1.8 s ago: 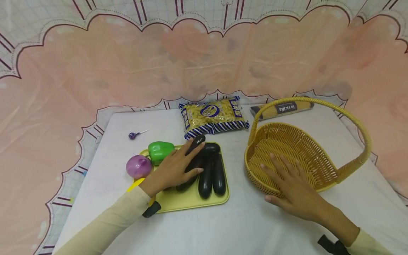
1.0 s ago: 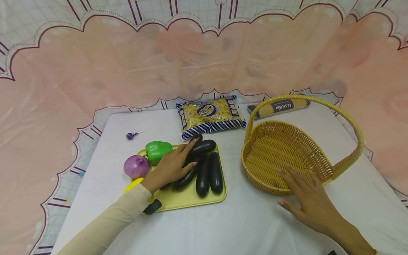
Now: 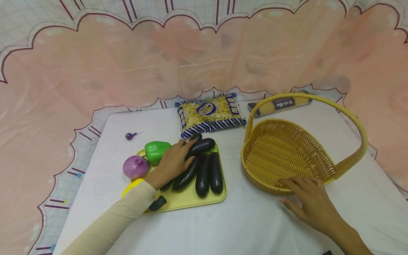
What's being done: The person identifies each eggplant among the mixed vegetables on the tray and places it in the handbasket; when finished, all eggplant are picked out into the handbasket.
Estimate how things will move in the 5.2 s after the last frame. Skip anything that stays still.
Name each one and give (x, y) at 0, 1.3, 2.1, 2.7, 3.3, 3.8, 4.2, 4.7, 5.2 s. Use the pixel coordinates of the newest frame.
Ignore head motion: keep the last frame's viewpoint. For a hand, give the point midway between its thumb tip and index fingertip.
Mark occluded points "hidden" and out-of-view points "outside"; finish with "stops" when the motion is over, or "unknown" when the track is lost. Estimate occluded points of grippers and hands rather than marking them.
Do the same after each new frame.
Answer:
dark eggplant with green stem: (197, 147) (198, 146) (201, 145) (206, 145) (214, 145) (221, 145) (224, 147) (229, 147) (236, 147)
left hand: (191, 149) (190, 146) (192, 144) (197, 145) (204, 146) (212, 145) (214, 147) (219, 147) (225, 147)

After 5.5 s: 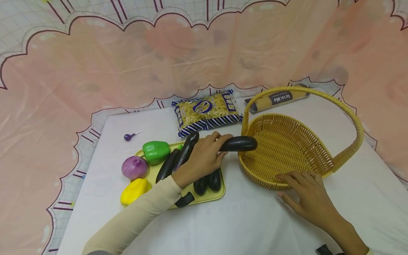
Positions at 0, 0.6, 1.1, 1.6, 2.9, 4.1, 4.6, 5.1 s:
dark eggplant with green stem: (237, 145) (243, 145) (251, 147) (258, 147) (283, 150) (281, 152) (275, 144) (276, 145)
left hand: (226, 144) (233, 145) (240, 146) (247, 146) (272, 148) (273, 149) (273, 149) (268, 148)

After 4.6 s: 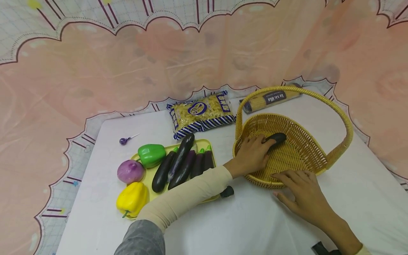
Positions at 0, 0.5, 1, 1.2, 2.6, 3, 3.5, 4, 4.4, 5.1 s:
left hand: (267, 148) (263, 147) (252, 148) (246, 148) (191, 148) (185, 147) stops

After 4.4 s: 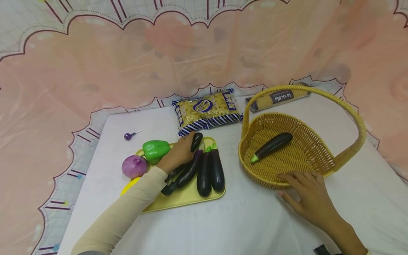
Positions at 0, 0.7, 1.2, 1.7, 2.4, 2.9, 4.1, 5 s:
long dark eggplant with grey stem: (192, 149) (191, 149) (191, 146) (190, 144) (197, 144) (205, 147) (221, 151) (227, 151)
left hand: (190, 141) (190, 141) (190, 139) (191, 136) (199, 136) (207, 139) (223, 145) (230, 145)

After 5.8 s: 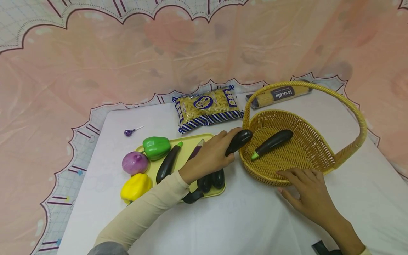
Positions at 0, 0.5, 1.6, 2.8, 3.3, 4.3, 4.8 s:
long dark eggplant with grey stem: (232, 147) (236, 146) (245, 144) (260, 139) (271, 138) (291, 138) (290, 141)
left hand: (235, 142) (239, 141) (247, 139) (261, 136) (271, 133) (291, 135) (291, 139)

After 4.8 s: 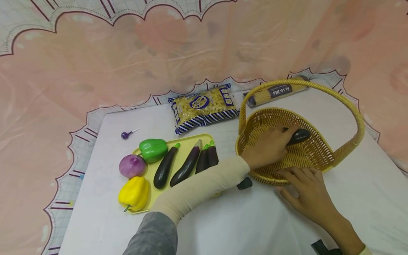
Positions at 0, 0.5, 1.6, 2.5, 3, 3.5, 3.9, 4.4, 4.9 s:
long dark eggplant with grey stem: (288, 140) (285, 145) (280, 151) (276, 152) stops
left hand: (288, 137) (286, 143) (284, 142) (260, 141) (229, 145) (199, 151) (186, 154) (184, 157) (184, 157)

